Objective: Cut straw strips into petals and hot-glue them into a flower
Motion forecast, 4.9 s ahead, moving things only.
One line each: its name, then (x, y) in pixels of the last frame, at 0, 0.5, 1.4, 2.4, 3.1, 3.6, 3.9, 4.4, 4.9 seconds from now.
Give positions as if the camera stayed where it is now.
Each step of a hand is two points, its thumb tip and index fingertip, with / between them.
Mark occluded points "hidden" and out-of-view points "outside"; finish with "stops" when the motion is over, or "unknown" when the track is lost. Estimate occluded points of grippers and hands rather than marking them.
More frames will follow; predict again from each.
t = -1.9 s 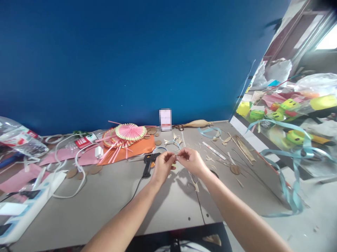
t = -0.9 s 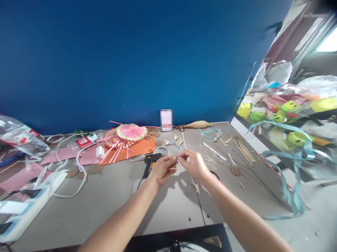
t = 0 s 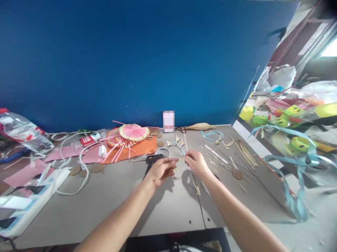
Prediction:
thin straw strip: (181, 159) (181, 161) (180, 161) (181, 162) (179, 163) (179, 164) (179, 164) (179, 166) (175, 174)
left hand: (177, 163)/(178, 161) (183, 163)/(181, 162) (180, 160)/(179, 161) (181, 162)/(180, 161) (180, 162)/(178, 165) (178, 162)/(177, 164) (179, 164)/(179, 165) (178, 167)/(180, 168) (176, 166)/(177, 167)
right hand: (187, 158)/(186, 161) (184, 162)/(184, 165) (183, 161)/(181, 160) (184, 161)/(184, 164) (182, 162)/(182, 165) (182, 161)/(183, 167) (181, 163)/(180, 163) (182, 167)/(181, 168) (182, 165)/(180, 163)

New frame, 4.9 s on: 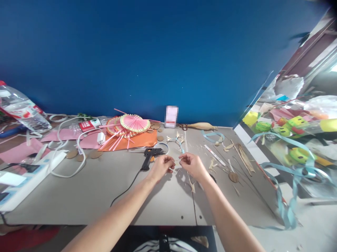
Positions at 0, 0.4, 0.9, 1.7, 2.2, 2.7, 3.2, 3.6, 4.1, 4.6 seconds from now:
thin straw strip: (173, 169) (178, 163) (180, 162) (180, 158) (178, 160) (176, 158) (178, 159) (177, 159) (178, 161) (177, 166)
right hand: (181, 162)/(178, 159) (180, 162)/(178, 163) (181, 160)/(182, 164) (182, 157)/(182, 161) (183, 158)/(184, 161) (185, 157)/(183, 151) (182, 159)/(179, 160) (180, 160)/(176, 160) (180, 162)/(177, 163) (180, 160)/(179, 163)

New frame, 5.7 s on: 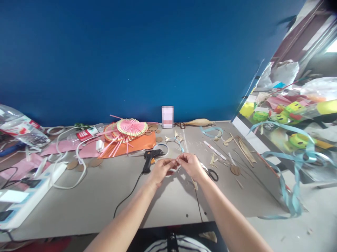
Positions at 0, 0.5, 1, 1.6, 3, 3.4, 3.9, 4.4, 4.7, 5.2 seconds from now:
thin straw strip: (176, 165) (177, 165) (179, 163) (181, 166) (178, 163) (187, 163) (179, 164) hidden hidden hidden
pale straw petal: hidden hidden hidden hidden (207, 152) (190, 154) (180, 158) (180, 159) (179, 159) (183, 156)
right hand: (177, 160)/(176, 162) (178, 161)/(178, 164) (181, 161)/(181, 164) (182, 163)/(182, 166) (208, 154)/(209, 158) (190, 154)/(190, 158) (183, 160)/(183, 161) (180, 163)/(181, 162) (180, 163)/(182, 163) (182, 156)/(184, 160)

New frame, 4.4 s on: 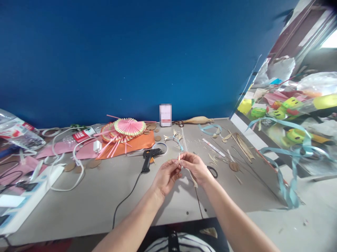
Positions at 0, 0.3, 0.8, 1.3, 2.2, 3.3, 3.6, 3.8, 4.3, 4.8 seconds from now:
left hand: (180, 162)/(179, 164) (179, 161)/(179, 163) (180, 163)/(180, 164) (179, 162)/(179, 160) (179, 162)/(178, 161) (178, 162)/(179, 165) (178, 162)/(178, 165) (178, 163)/(178, 165) (178, 167)/(178, 169) (174, 164)/(173, 167)
right hand: (179, 161)/(180, 160) (179, 162)/(181, 162) (182, 154)/(183, 159) (180, 157)/(180, 160) (179, 159)/(178, 161) (177, 161)/(177, 163) (176, 162)/(177, 163) (177, 159)/(178, 163) (177, 158)/(183, 162) (173, 164)/(175, 164)

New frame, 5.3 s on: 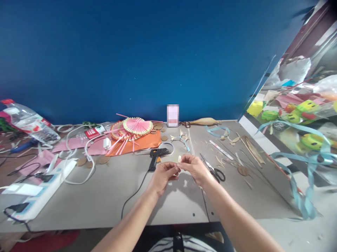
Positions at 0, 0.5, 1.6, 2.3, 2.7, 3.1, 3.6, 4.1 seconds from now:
black hot glue gun: (155, 155) (155, 155) (184, 149) (178, 155) stops
pale straw petal: (180, 160) (140, 151) (159, 142) (163, 145) stops
left hand: (180, 167)/(180, 169) (143, 156)/(142, 156) (161, 146)/(160, 147) (166, 149)/(165, 150) stops
right hand: (177, 164)/(181, 166) (154, 167)/(161, 159) (185, 163)/(180, 155) (175, 160)/(175, 163) (176, 160)/(175, 163) (175, 161)/(177, 165) stops

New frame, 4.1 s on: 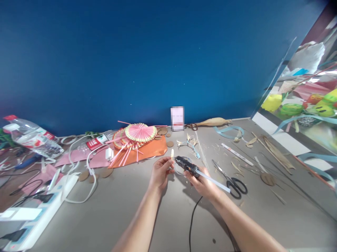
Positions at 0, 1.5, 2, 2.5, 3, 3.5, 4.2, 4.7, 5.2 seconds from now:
black hot glue gun: (187, 166) (189, 168) (189, 167) (189, 166) (189, 167) (189, 168) (194, 163) (187, 177) (180, 163)
right hand: (185, 172)/(189, 178) (186, 173)/(190, 179) (186, 173)/(190, 178) (187, 173)/(191, 179) (186, 174)/(191, 179) (187, 174)/(192, 180) (191, 170)/(194, 173) (197, 186)/(194, 177) (187, 170)/(187, 163)

